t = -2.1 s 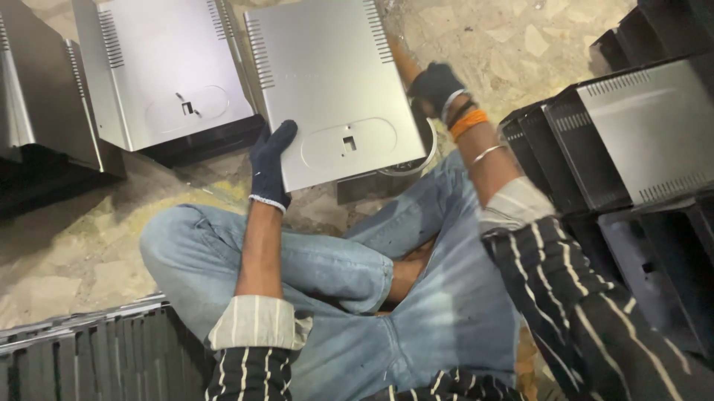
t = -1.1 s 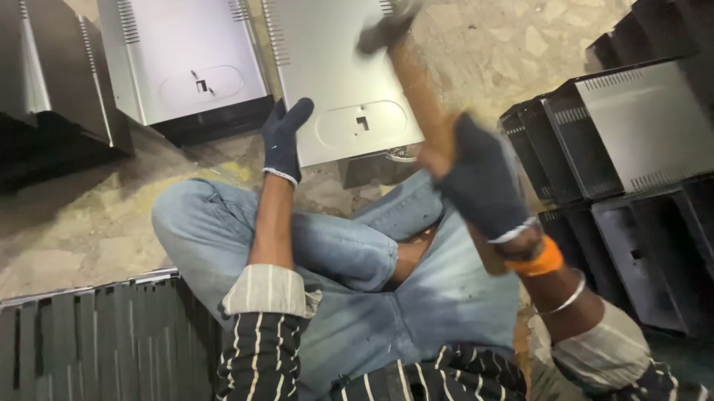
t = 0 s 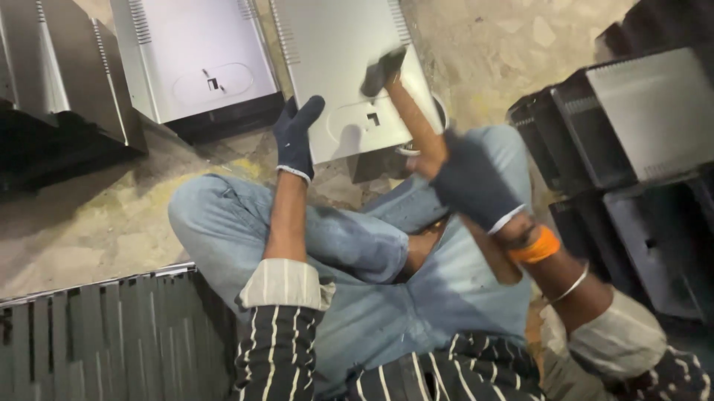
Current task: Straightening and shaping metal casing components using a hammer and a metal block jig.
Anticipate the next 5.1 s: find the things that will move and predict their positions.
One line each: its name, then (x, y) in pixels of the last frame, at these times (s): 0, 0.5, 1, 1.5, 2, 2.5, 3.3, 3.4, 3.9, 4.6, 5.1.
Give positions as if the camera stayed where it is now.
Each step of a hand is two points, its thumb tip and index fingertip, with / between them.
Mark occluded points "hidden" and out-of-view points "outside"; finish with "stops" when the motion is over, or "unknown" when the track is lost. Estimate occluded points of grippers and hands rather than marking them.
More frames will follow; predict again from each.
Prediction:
wooden-handled hammer: (426, 139) (428, 149) (464, 99) (449, 60) hidden hidden (413, 79) stops
vented silver metal casing: (351, 65) (345, 76) (351, 73) (353, 77) (354, 80) outside (183, 26) (195, 37) stops
left hand: (314, 104)/(310, 91) (318, 108)/(314, 94) (320, 109)/(316, 96) (319, 111)/(317, 98) (316, 108)/(314, 95) (186, 20)/(196, 9) (111, 61)/(120, 75) (104, 65)/(125, 88) (303, 87)/(304, 72) (339, 137)/(339, 108) (341, 133)/(335, 106)
right hand: (411, 167)/(429, 157) (418, 167)/(433, 158) (438, 145)/(455, 129) (434, 70)/(445, 59) (431, 80)/(428, 71) (331, 9)/outside (250, 51)/(248, 34) (292, 38)/(286, 22) (404, 139)/(404, 129) (395, 128)/(395, 125) (395, 114)/(398, 113)

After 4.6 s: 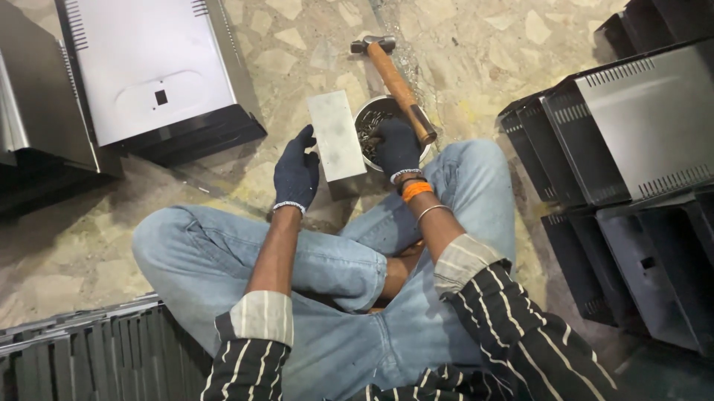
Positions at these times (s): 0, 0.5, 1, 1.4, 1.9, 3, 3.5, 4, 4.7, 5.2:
vented silver metal casing: (649, 123) (649, 123) (649, 123) (649, 123) (649, 123) (649, 123) (663, 132) (558, 121) (383, 41) (320, 87)
small metal screw: hidden hidden (344, 163) (327, 165) (334, 167) (334, 167) (334, 167) (334, 167) hidden hidden
small metal screw: hidden hidden hidden hidden (353, 144) (335, 136) (335, 136) (335, 136) hidden hidden
left hand: (311, 157)/(309, 127) (313, 154)/(304, 127) (308, 152)/(298, 124) (309, 151)/(297, 124) (309, 150)/(298, 124) (440, 113)/(443, 90) (539, 155)/(547, 149) (492, 145)/(498, 125) (309, 74)/(296, 49) (273, 117)/(278, 101)
right hand: (373, 141)/(373, 138) (367, 132)/(371, 130) (343, 166)/(341, 154) (341, 174)/(325, 168) (347, 148)/(349, 142) (531, 114)/(551, 112) (586, 142)/(592, 137) (648, 89)/(683, 92) (481, 106)/(448, 97) (400, 139)/(405, 102)

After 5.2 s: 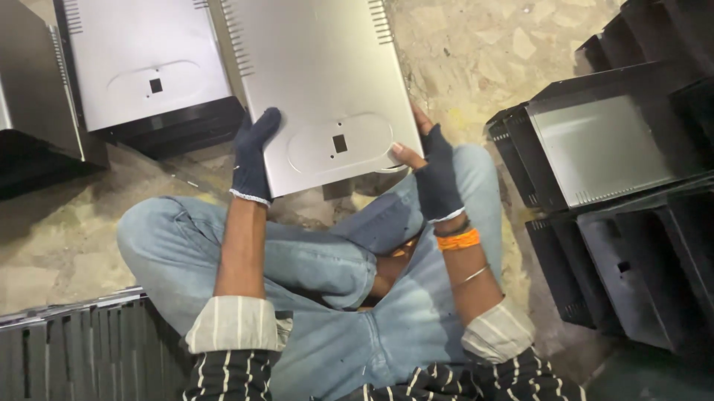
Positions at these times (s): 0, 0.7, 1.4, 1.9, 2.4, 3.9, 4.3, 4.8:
right hand: (402, 141)/(408, 102) (385, 155)/(399, 115) (386, 155)/(402, 115) (388, 152)/(400, 114) (387, 150)/(400, 113) (392, 143)/(402, 110) (413, 95)/(421, 85) (436, 101)/(442, 80)

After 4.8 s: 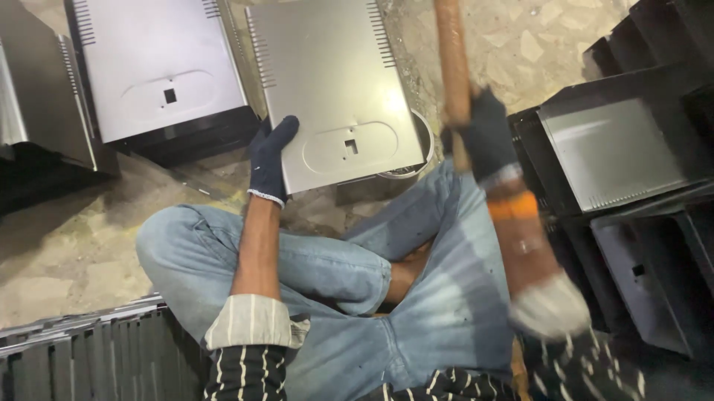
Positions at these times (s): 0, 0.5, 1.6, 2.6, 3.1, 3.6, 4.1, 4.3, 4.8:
wooden-handled hammer: (455, 78) (410, 160) (503, 134) (481, 122) (416, 150) (420, 174) (403, 93) stops
left hand: (292, 122)/(294, 107) (295, 127)/(293, 111) (293, 129)/(289, 113) (295, 130)/(291, 114) (300, 133)/(295, 116) (304, 131)/(298, 115) (296, 137)/(293, 124) (295, 136)/(294, 126) (284, 120)/(287, 107)
right hand: (442, 114)/(448, 94) (399, 187)/(420, 177) (400, 205)/(414, 185) (447, 143)/(470, 118) (399, 175)/(425, 173) (409, 192)/(425, 182) (402, 110)/(408, 90) (405, 114)/(409, 103) (409, 107)/(397, 91)

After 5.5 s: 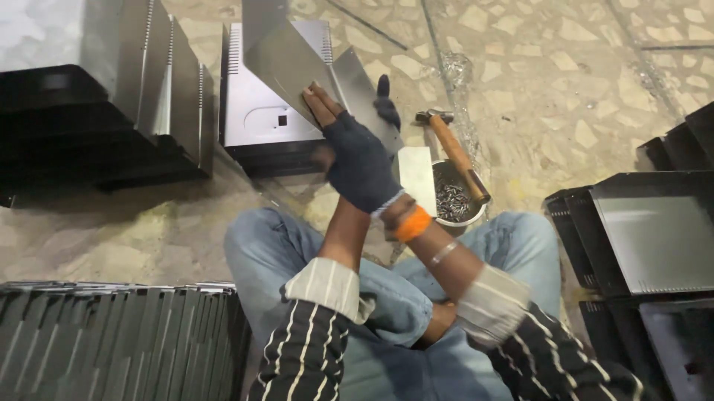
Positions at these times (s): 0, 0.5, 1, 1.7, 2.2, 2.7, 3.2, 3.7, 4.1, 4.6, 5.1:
vented silver metal casing: (318, 78) (291, 103) (286, 73) (286, 71) (280, 77) stops
left hand: (337, 145)/(338, 116) (288, 153)/(291, 133) (260, 136)/(274, 121) (272, 130)/(277, 131) (275, 139)/(282, 150) (388, 171)/(387, 162) (382, 179)/(382, 169) stops
right hand: (316, 165)/(309, 92) (312, 154)/(295, 137) (306, 139)/(297, 114) (291, 140)/(293, 117) (317, 115)/(317, 102) (449, 199)/(449, 190) (429, 187)/(450, 165) (444, 197)/(449, 191) (446, 195)/(453, 178) (454, 189)/(450, 188) (452, 177)/(456, 174)

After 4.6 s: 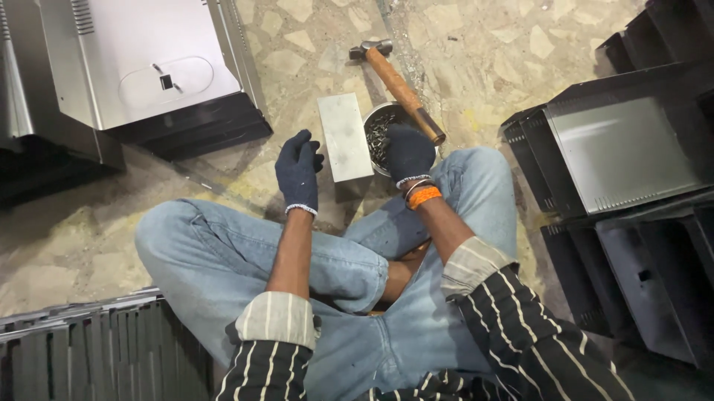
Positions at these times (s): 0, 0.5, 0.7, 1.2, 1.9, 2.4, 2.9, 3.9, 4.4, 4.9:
vented silver metal casing: (625, 147) (625, 147) (625, 147) (625, 147) (625, 147) (625, 147) (625, 147) (655, 126) (544, 81) (555, 17)
small metal screw: hidden hidden (363, 141) (341, 160) (340, 160) (340, 160) (340, 160) (340, 160) (340, 160) hidden
small metal screw: hidden hidden hidden hidden (366, 145) (346, 125) (351, 126) (351, 126) (351, 126) hidden
left hand: (308, 145)/(307, 134) (306, 143)/(306, 132) (306, 142)/(306, 131) (304, 140)/(304, 130) (308, 140)/(308, 130) (311, 139)/(311, 127) (296, 128)/(298, 116) (482, 127)/(484, 107) (453, 82)/(458, 9) (459, 72)/(411, 31)
right hand: (393, 140)/(390, 140) (383, 130)/(387, 126) (371, 147)/(367, 138) (348, 162)/(342, 156) (366, 143)/(373, 135) (351, 131)/(350, 116) (371, 128)/(374, 114) (545, 93)/(555, 100) (660, 88)/(672, 81) (638, 40)/(671, 22)

